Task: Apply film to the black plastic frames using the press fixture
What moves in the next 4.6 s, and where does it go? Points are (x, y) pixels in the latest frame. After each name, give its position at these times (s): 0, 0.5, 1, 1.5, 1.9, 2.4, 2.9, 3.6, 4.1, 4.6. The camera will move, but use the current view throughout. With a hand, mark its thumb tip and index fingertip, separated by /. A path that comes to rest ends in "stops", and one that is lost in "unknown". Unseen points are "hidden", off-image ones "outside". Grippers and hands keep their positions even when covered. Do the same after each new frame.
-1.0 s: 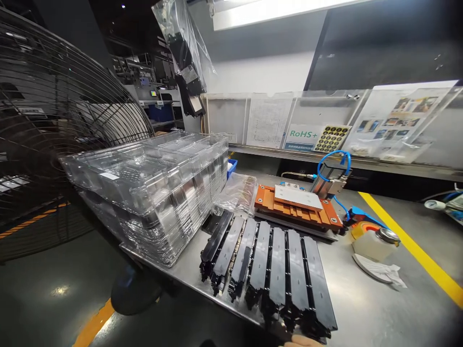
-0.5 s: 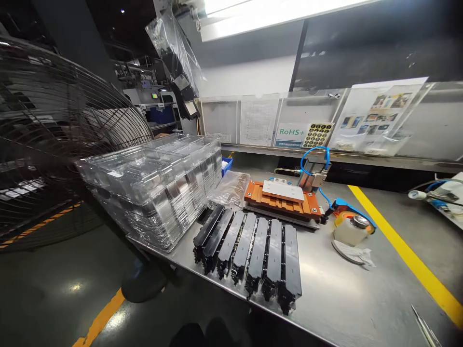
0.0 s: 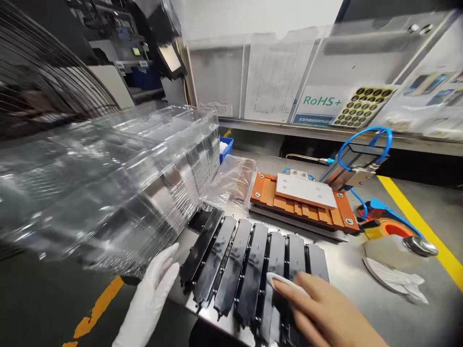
small white wiping cloth: (283, 282) (261, 247) (281, 217) (283, 256) (293, 292) (251, 263) (233, 282) (264, 285) outside (411, 223)
left hand: (173, 262)/(173, 246) (196, 231)/(201, 223) (197, 228)/(204, 223) (217, 230)/(223, 226) (235, 227)/(240, 227) (217, 230)/(225, 236) (213, 239)/(221, 243) (254, 228)/(243, 214) (255, 219)/(243, 218) (247, 227)/(239, 230)
right hand: (300, 313)/(275, 290) (271, 262)/(253, 246) (283, 225)/(274, 214) (290, 277)/(278, 248) (300, 319)/(289, 279) (258, 283)/(243, 258) (240, 304)/(223, 280) (274, 310)/(251, 282) outside (430, 224)/(414, 224)

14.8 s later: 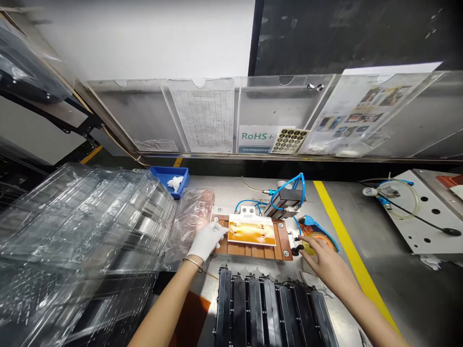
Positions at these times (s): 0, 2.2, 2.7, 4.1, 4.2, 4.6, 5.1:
black plastic frame: (224, 307) (224, 307) (244, 231) (240, 297) (241, 297) (251, 290) (236, 290)
left hand: (224, 229)/(221, 235) (252, 254)/(255, 248) (262, 249)/(263, 228) (206, 270)/(216, 259) (204, 274)/(212, 258) (230, 292)/(241, 283) (260, 331)/(268, 328)

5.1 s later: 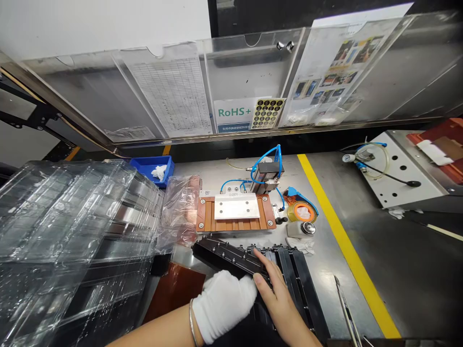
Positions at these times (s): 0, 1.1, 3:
black plastic frame: (231, 262) (219, 264) hidden
left hand: (242, 287)/(250, 284) (246, 282)/(258, 276) unknown
right hand: (257, 274)/(254, 253) (249, 275)/(243, 258) (264, 322)/(256, 300)

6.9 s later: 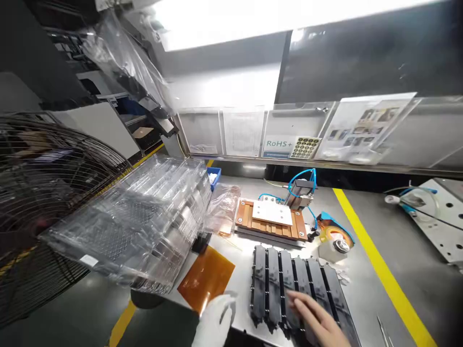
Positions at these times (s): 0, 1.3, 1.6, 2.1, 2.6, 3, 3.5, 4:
large amber film sheet: (207, 279) (238, 258) (243, 259) (249, 266) (227, 273) (225, 277) stops
amber film strip: hidden hidden hidden (253, 246) (284, 242) (284, 240) (271, 245) (276, 220)
left hand: (227, 310)/(232, 302) (250, 254)/(253, 259) (257, 254)/(258, 260) (257, 259)/(258, 266) (216, 253)/(214, 265) (224, 248)/(221, 245) (260, 233)/(255, 241) (259, 208)/(254, 216)

